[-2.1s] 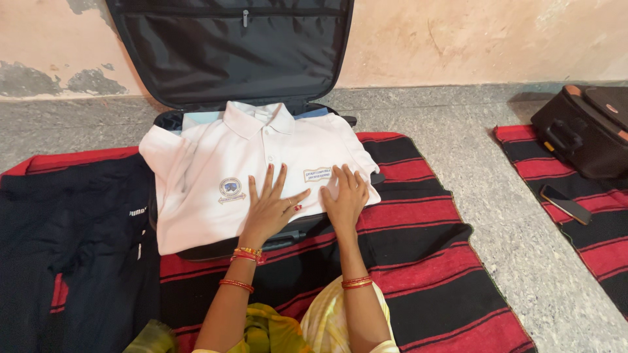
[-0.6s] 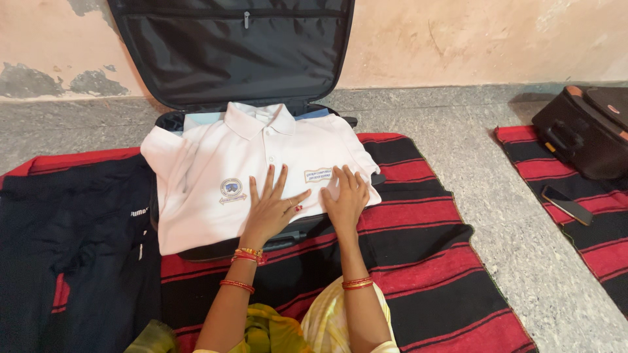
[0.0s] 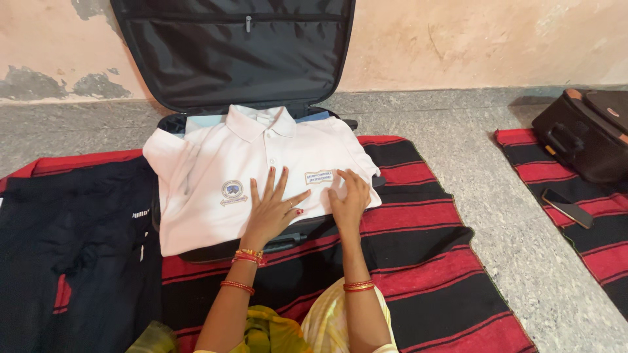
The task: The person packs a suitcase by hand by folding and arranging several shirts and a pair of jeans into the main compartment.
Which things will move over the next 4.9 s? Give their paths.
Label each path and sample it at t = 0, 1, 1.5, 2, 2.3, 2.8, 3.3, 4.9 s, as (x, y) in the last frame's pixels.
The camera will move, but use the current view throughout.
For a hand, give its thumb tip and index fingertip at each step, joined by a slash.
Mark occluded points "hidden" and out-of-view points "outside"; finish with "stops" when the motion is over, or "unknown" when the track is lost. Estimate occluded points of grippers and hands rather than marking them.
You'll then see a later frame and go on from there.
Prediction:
left hand: (300, 213)/(310, 193) (303, 236)/(311, 195) (302, 229)/(309, 203) (295, 218)/(308, 204) (295, 224)/(308, 211) (293, 240)/(304, 213) (280, 242)/(304, 216) (278, 242)/(303, 215)
right hand: (330, 192)/(339, 172) (365, 188)/(377, 178) (370, 193)/(368, 176) (374, 192)/(373, 173) (378, 198)/(377, 178) (373, 191)/(373, 173) (331, 189)/(330, 170) (331, 189)/(331, 171)

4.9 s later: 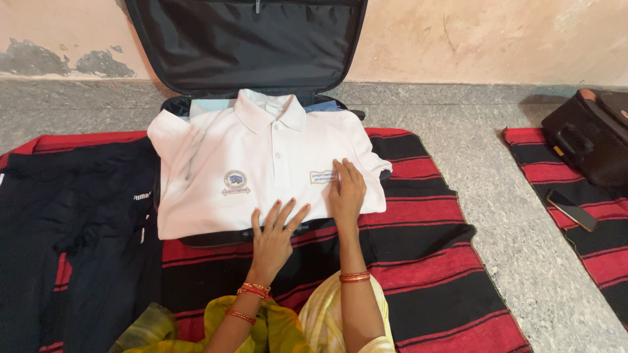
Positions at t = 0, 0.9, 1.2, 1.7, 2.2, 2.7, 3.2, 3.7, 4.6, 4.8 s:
right hand: (336, 180)/(337, 162) (336, 180)/(337, 162) (335, 180)/(337, 163) (335, 181)/(337, 163) (335, 180)/(337, 162) (308, 195)/(326, 161) (308, 203)/(314, 166) (314, 212)/(311, 178) (334, 200)/(338, 177) (346, 197)/(358, 172)

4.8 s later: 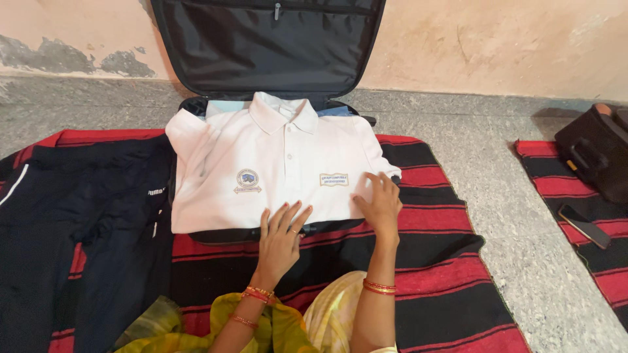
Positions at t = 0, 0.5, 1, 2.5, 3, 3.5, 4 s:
white polo shirt: (281, 171) (280, 169) (280, 169) (277, 230) (278, 181) (275, 175) (279, 174)
left hand: (297, 234)/(309, 208) (264, 229)/(260, 215) (201, 222)/(186, 224) (113, 176)/(98, 137) (245, 192)/(233, 164) (291, 203)/(284, 172) (322, 232)/(335, 197)
right hand: (354, 199)/(367, 175) (358, 197)/(389, 176) (363, 195)/(389, 185) (454, 197)/(465, 172) (342, 185)/(354, 164) (372, 178)/(395, 167) (404, 178)/(402, 178)

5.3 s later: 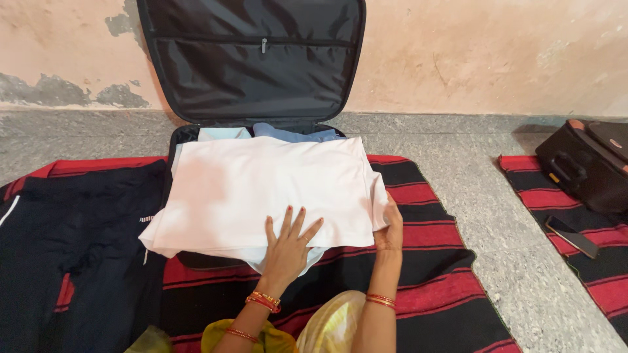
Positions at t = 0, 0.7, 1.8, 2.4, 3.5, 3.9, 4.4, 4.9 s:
white polo shirt: (269, 199) (257, 201) (253, 199) (251, 199) (247, 206) (250, 202) (248, 203) (248, 196)
left hand: (311, 246)/(321, 219) (313, 248)/(321, 223) (300, 239)/(286, 209) (246, 213)/(227, 198) (255, 227)/(241, 201) (246, 211)/(250, 195) (256, 221)/(247, 197) (253, 207)/(255, 192)
right hand: (391, 205)/(385, 194) (324, 200)/(332, 173) (314, 225)/(313, 216) (311, 237)/(310, 227) (298, 136)/(306, 135) (281, 148)/(283, 140) (280, 209)/(291, 175) (291, 222)/(284, 197)

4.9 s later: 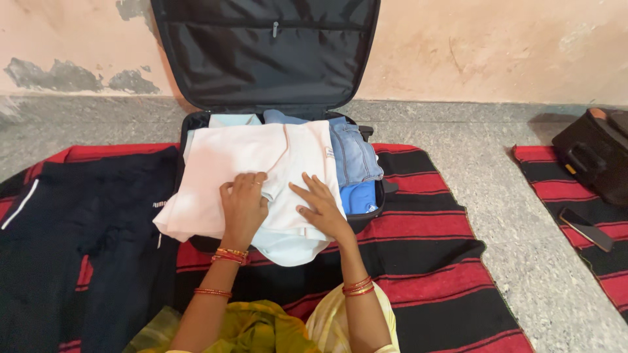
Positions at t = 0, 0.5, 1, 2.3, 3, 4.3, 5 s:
left hand: (261, 195)/(263, 180) (258, 160)/(259, 165) (308, 152)/(298, 145) (283, 145)/(271, 129) (258, 189)/(253, 169) (135, 210)/(136, 214) (131, 199)/(139, 205)
right hand: (298, 211)/(291, 186) (304, 219)/(297, 195) (328, 209)/(326, 192) (330, 209)/(326, 183) (294, 207)/(295, 179) stops

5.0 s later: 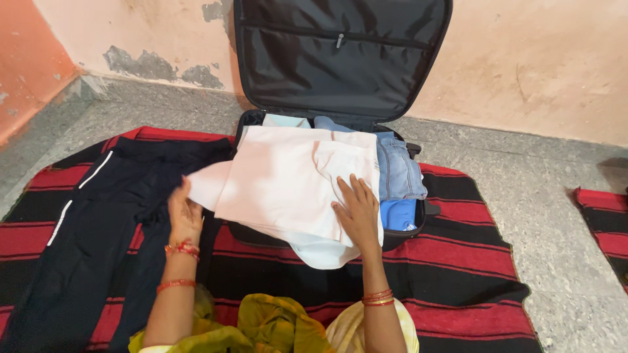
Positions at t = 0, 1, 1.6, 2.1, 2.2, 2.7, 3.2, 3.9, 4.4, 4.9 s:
white polo shirt: (296, 188) (324, 192) (323, 192) (322, 192) (322, 192) (321, 194) (319, 196) (322, 195) stops
left hand: (183, 176)/(188, 182) (326, 218)/(335, 206) (339, 231)/(343, 209) (314, 209)/(313, 180) (315, 210)/(317, 182) (313, 214)/(305, 174) (314, 217)/(314, 176) (314, 248)/(326, 197) stops
right hand: (333, 205)/(339, 180) (333, 208)/(346, 183) (332, 214)/(350, 182) (346, 192)/(350, 175) (343, 188)/(351, 167) (320, 158)/(323, 130) (353, 148)/(365, 130) (320, 136)/(319, 127) (292, 140)/(290, 134) (291, 155)/(296, 135)

